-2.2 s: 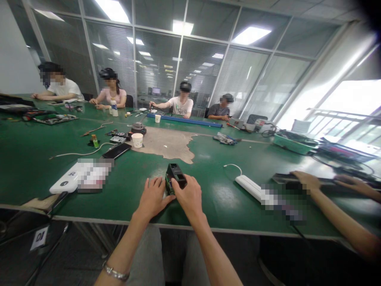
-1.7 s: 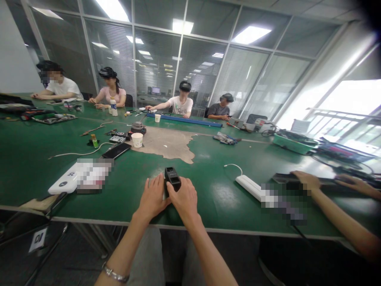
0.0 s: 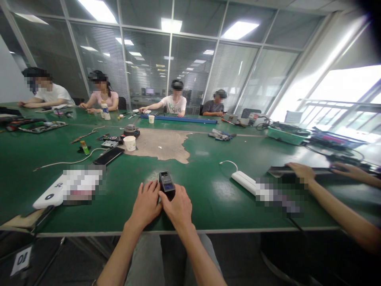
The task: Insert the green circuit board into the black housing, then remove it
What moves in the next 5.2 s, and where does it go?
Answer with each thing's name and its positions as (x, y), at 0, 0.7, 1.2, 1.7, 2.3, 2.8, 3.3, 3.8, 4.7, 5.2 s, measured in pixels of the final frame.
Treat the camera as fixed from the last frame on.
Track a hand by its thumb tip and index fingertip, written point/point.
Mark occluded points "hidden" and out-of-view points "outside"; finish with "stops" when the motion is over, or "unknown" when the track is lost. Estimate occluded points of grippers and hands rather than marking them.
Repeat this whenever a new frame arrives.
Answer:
black plastic housing: (167, 184) (171, 175) (183, 174) (185, 180) (186, 181) (187, 181) (187, 182) (181, 180) (170, 180) (166, 180)
left hand: (160, 199)/(162, 183) (167, 199)/(162, 184) (168, 199)/(163, 184) (169, 200)/(163, 184) (170, 199)/(163, 184) (170, 200)/(163, 183) (169, 199)/(163, 184) (167, 197)/(162, 183) (167, 199)/(163, 185) (163, 199)/(162, 185)
right hand: (164, 192)/(172, 187) (169, 181)/(174, 179) (182, 179)/(186, 179) (184, 186)/(189, 185) (184, 188)/(192, 182) (186, 188)/(192, 185) (187, 188)/(190, 187) (181, 186)/(184, 185) (169, 184)/(173, 186) (164, 186)/(170, 186)

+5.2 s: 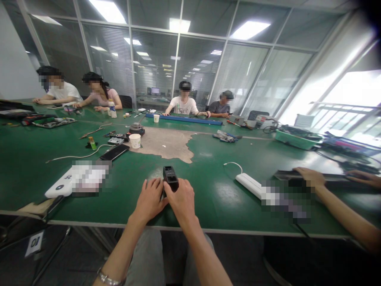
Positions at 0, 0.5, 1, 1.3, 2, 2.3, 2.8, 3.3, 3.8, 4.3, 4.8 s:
black plastic housing: (170, 177) (170, 181) (170, 182) (171, 183) (170, 182) (173, 176) (187, 172) (194, 177) (192, 181) stops
right hand: (168, 182)/(174, 183) (168, 187)/(174, 188) (167, 190)/(176, 186) (169, 192)/(180, 184) (168, 187)/(174, 187) (171, 182)/(177, 181) (185, 176)/(190, 178) (192, 182)/(197, 183) (190, 186)/(195, 186) (188, 188)/(195, 187) (190, 186)/(194, 185)

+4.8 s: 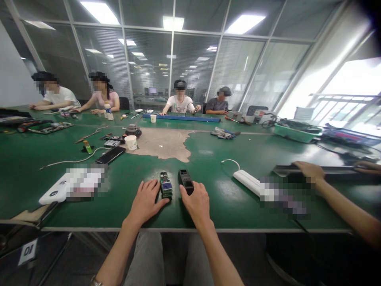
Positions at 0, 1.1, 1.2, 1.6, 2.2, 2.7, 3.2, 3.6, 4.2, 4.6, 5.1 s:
black plastic housing: (185, 181) (164, 177) (163, 178) (164, 182) (165, 183) (165, 184) (165, 183) (166, 178) (182, 171) (190, 178) (187, 180)
left hand: (168, 199)/(163, 183) (164, 199)/(162, 183) (164, 199)/(162, 184) (159, 199)/(159, 180) (159, 199)/(160, 180) (159, 199)/(161, 181) (160, 198)/(161, 181) (164, 199)/(163, 184) (169, 200)/(163, 182) stops
right hand: (184, 186)/(189, 185) (163, 181)/(169, 182) (162, 182)/(168, 183) (162, 187)/(168, 187) (161, 189)/(170, 185) (161, 193)/(169, 186) (162, 190)/(169, 187) (164, 184)/(169, 182) (180, 176)/(185, 177) (188, 182)/(193, 182) (186, 186)/(191, 184)

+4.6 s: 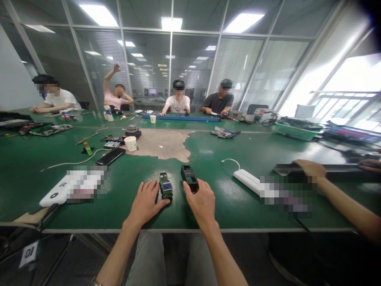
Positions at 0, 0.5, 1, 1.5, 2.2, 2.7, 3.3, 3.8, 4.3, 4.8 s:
black plastic housing: (189, 178) (186, 181) (186, 181) (187, 182) (170, 170) (165, 178) (165, 181) stops
left hand: (169, 200)/(162, 183) (169, 200)/(163, 183) (168, 198)/(163, 183) (168, 198)/(163, 183) (167, 198)/(163, 184) (166, 199)/(162, 184) (161, 199)/(157, 179) stops
right hand: (188, 183)/(193, 183) (185, 187)/(191, 184) (183, 188)/(197, 178) (186, 188)/(191, 184) (171, 176)/(174, 174) (164, 183)/(168, 181) (164, 187)/(169, 185) (164, 191)/(169, 191) (162, 192)/(172, 186) (163, 190)/(168, 187)

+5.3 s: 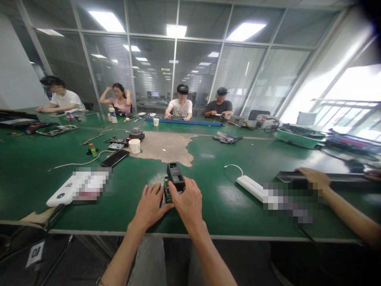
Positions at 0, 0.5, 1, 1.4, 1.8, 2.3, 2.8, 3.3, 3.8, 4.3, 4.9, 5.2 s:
black plastic housing: (176, 176) (191, 179) (191, 187) (191, 188) (192, 188) (186, 183) (173, 180) (169, 181) (169, 186) stops
left hand: (173, 204)/(167, 186) (173, 204)/(168, 187) (173, 204)/(167, 187) (173, 204)/(167, 187) (173, 203)/(168, 187) (172, 203)/(168, 188) (171, 203)/(167, 187) (167, 202)/(166, 187) stops
right hand: (174, 183)/(179, 181) (190, 184)/(195, 184) (190, 192)/(195, 190) (188, 196)/(197, 190) (190, 193)/(196, 189) (186, 187)/(190, 185) (173, 185)/(177, 185) (168, 186)/(174, 187) (167, 192)/(173, 193) (165, 194)/(176, 189) (169, 196)/(174, 194) (169, 193)/(174, 190)

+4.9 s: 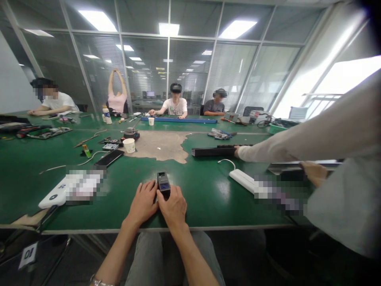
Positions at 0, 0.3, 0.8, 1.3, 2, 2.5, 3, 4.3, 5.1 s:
black plastic housing: (163, 184) (163, 183) (174, 172) (180, 180) (182, 182) (182, 182) (181, 181) (161, 180) (162, 184)
left hand: (158, 199)/(161, 184) (158, 199)/(160, 184) (166, 199)/(162, 183) (166, 199)/(162, 184) (167, 198)/(162, 184) (167, 198)/(162, 183) (165, 197)/(162, 185) (160, 198)/(157, 182) (156, 199)/(157, 180)
right hand: (162, 191)/(168, 189) (162, 189)/(167, 186) (173, 178)/(178, 176) (179, 184)/(184, 183) (179, 189)/(190, 182) (180, 187)/(186, 186) (179, 186)/(184, 187) (159, 184)/(166, 186) (159, 191)/(171, 181)

